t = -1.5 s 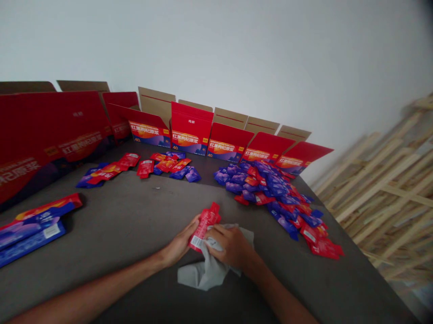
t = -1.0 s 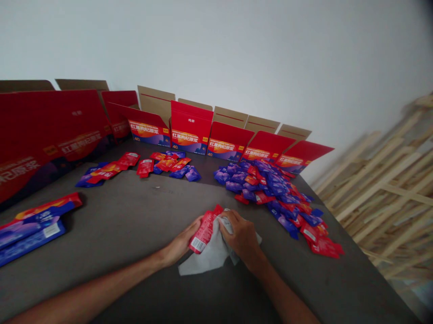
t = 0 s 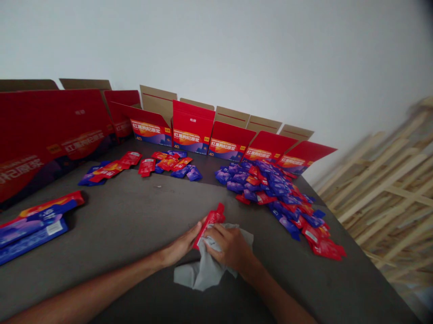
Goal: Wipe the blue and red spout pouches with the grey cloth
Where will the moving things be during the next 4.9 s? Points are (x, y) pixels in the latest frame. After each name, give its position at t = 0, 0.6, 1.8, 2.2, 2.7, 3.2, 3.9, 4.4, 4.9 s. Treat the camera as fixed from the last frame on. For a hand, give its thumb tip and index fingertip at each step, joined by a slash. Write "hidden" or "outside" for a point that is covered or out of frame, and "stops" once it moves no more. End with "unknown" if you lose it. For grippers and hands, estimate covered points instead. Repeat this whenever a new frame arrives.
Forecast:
grey cloth: (209, 265) (213, 256) (209, 258) (212, 257) (212, 268) (215, 254) (214, 253) (210, 271) (215, 255)
red spout pouch: (208, 225) (208, 234) (202, 215) (209, 222) (210, 223) (209, 232) (208, 233) (214, 224) (208, 235)
left hand: (201, 224)/(216, 219) (207, 229)/(218, 223) (202, 220)/(203, 213) (207, 226)/(214, 218) (203, 221)/(219, 218) (204, 226)/(222, 222) (206, 230)/(220, 224) (205, 226)/(221, 221) (208, 233)/(218, 219)
right hand: (207, 243)/(204, 236) (217, 229)/(215, 224) (215, 237)/(213, 232) (216, 232)/(213, 225) (209, 245)/(206, 237) (222, 225)/(220, 220) (221, 224)/(220, 221) (208, 248)/(205, 239) (222, 225)/(219, 220)

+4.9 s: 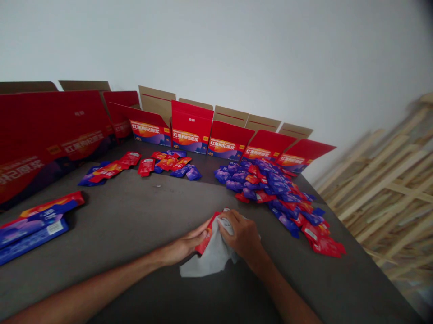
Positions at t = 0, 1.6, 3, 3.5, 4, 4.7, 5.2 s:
grey cloth: (214, 253) (209, 262) (208, 263) (205, 267) (210, 251) (212, 252) (213, 260)
red spout pouch: (207, 233) (252, 175) stops
blue spout pouch: (192, 173) (192, 173) hidden (202, 210) (205, 226) stops
left hand: (207, 232)/(217, 218) (252, 181)/(251, 179) unknown
right hand: (221, 224)/(219, 219) (205, 246)/(205, 234) (205, 245)/(204, 235) (203, 244)/(202, 235) (216, 223)/(215, 217) (216, 224)/(214, 219) (213, 232)/(211, 226)

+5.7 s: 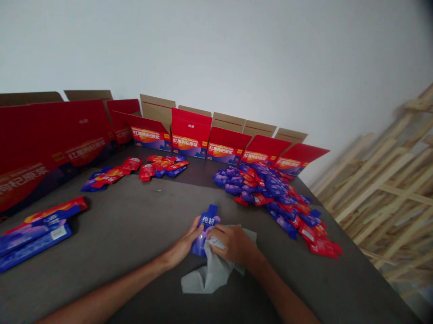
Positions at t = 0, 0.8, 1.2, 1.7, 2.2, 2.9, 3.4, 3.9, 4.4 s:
grey cloth: (216, 268) (214, 271) (214, 259) (211, 264) (210, 274) (212, 271) (211, 259) (203, 270) (206, 279)
blue spout pouch: (206, 230) (206, 229) (206, 234) (206, 233) (208, 230) (206, 231) (204, 227) (194, 251) (200, 234)
left hand: (201, 224)/(203, 216) (202, 224)/(200, 215) (205, 228)/(204, 218) (203, 231)/(205, 219) (201, 229)/(205, 218) (203, 228)/(207, 217) (207, 227)/(206, 213) (207, 231)/(217, 234) (198, 221)/(215, 227)
right hand: (211, 245)/(208, 237) (209, 248)/(206, 241) (217, 230)/(215, 225) (212, 236)/(210, 229) (206, 253)/(204, 242) (209, 246)/(207, 238) (216, 231)/(214, 226) (205, 249)/(204, 243) (202, 254)/(201, 246)

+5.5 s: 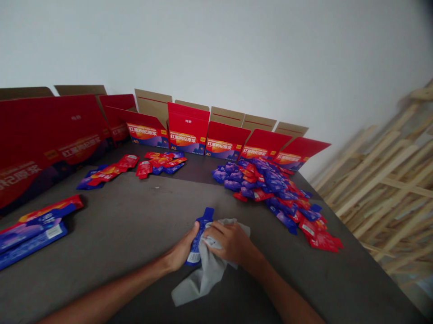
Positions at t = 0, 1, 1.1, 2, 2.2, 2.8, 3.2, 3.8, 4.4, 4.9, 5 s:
grey cloth: (209, 269) (208, 272) (209, 268) (206, 276) (206, 274) (208, 271) (209, 273) (210, 275) (206, 274) (202, 276) (202, 275)
blue spout pouch: (200, 237) (200, 236) (199, 237) (218, 185) (234, 172) (236, 168) hidden hidden hidden hidden hidden
red spout pouch: (143, 168) (143, 168) (143, 168) (143, 168) (143, 168) (143, 168) (143, 168) (142, 168) (158, 174) (195, 228) (196, 231)
left hand: (201, 222)/(213, 232) (201, 222)/(211, 236) (201, 222)/(211, 234) (222, 171)/(228, 183) (238, 162)/(244, 172) (250, 168)/(247, 168) (203, 180)/(208, 178) (146, 176)/(147, 175) (152, 164)/(151, 165) (201, 204)/(203, 210) (203, 210)/(211, 219)
right hand: (206, 245)/(205, 235) (205, 254)/(202, 241) (207, 244)/(204, 233) (197, 264)/(194, 249) (196, 263)/(193, 248) (199, 261)/(196, 246) (200, 261)/(198, 248) (201, 259)/(198, 248) (199, 258)/(197, 246) (197, 257)/(195, 246) (197, 254)/(195, 243)

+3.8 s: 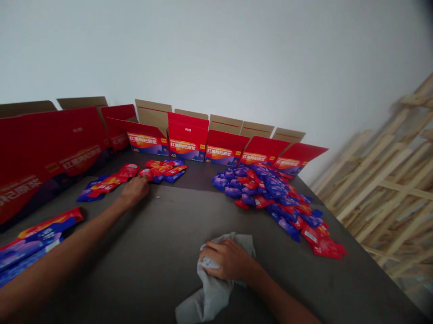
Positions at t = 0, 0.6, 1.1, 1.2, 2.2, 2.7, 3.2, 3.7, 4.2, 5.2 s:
grey cloth: (213, 288) (210, 287) (205, 289) (205, 288) (208, 299) (211, 281) (210, 282) (210, 296) (211, 291) (211, 290)
red spout pouch: (143, 177) (160, 185) (197, 239) (199, 242) (197, 251) (196, 256) stops
left hand: (147, 186)/(148, 184) (153, 174)/(151, 175) (203, 214)/(205, 219) (204, 220)/(213, 228) (201, 223)/(210, 236) (202, 224)/(211, 239) stops
right hand: (203, 270)/(201, 259) (202, 270)/(199, 257) (200, 269)/(197, 257) (199, 265)/(197, 254) (200, 278)/(197, 264) (208, 250)/(206, 243) (208, 250)/(206, 242) (202, 271)/(199, 260) (204, 266)/(201, 255) (205, 261)/(202, 251)

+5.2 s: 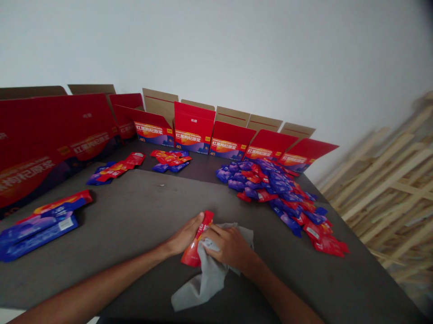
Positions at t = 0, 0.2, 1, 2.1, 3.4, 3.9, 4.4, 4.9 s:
grey cloth: (210, 274) (210, 265) (211, 270) (209, 266) (207, 264) (204, 280) (206, 263) (205, 273)
left hand: (204, 212)/(212, 229) (205, 213)/(212, 227) (204, 213)/(212, 229) (205, 214)/(213, 228) (201, 208)/(209, 208) (205, 211)/(208, 217) (209, 220)/(212, 220) (207, 219)/(211, 219)
right hand: (206, 248)/(203, 238) (210, 234)/(209, 227) (207, 243)/(205, 235) (209, 236)/(207, 228) (212, 243)/(213, 239) (203, 270)/(200, 259) (211, 233)/(209, 227) (206, 243)/(204, 234)

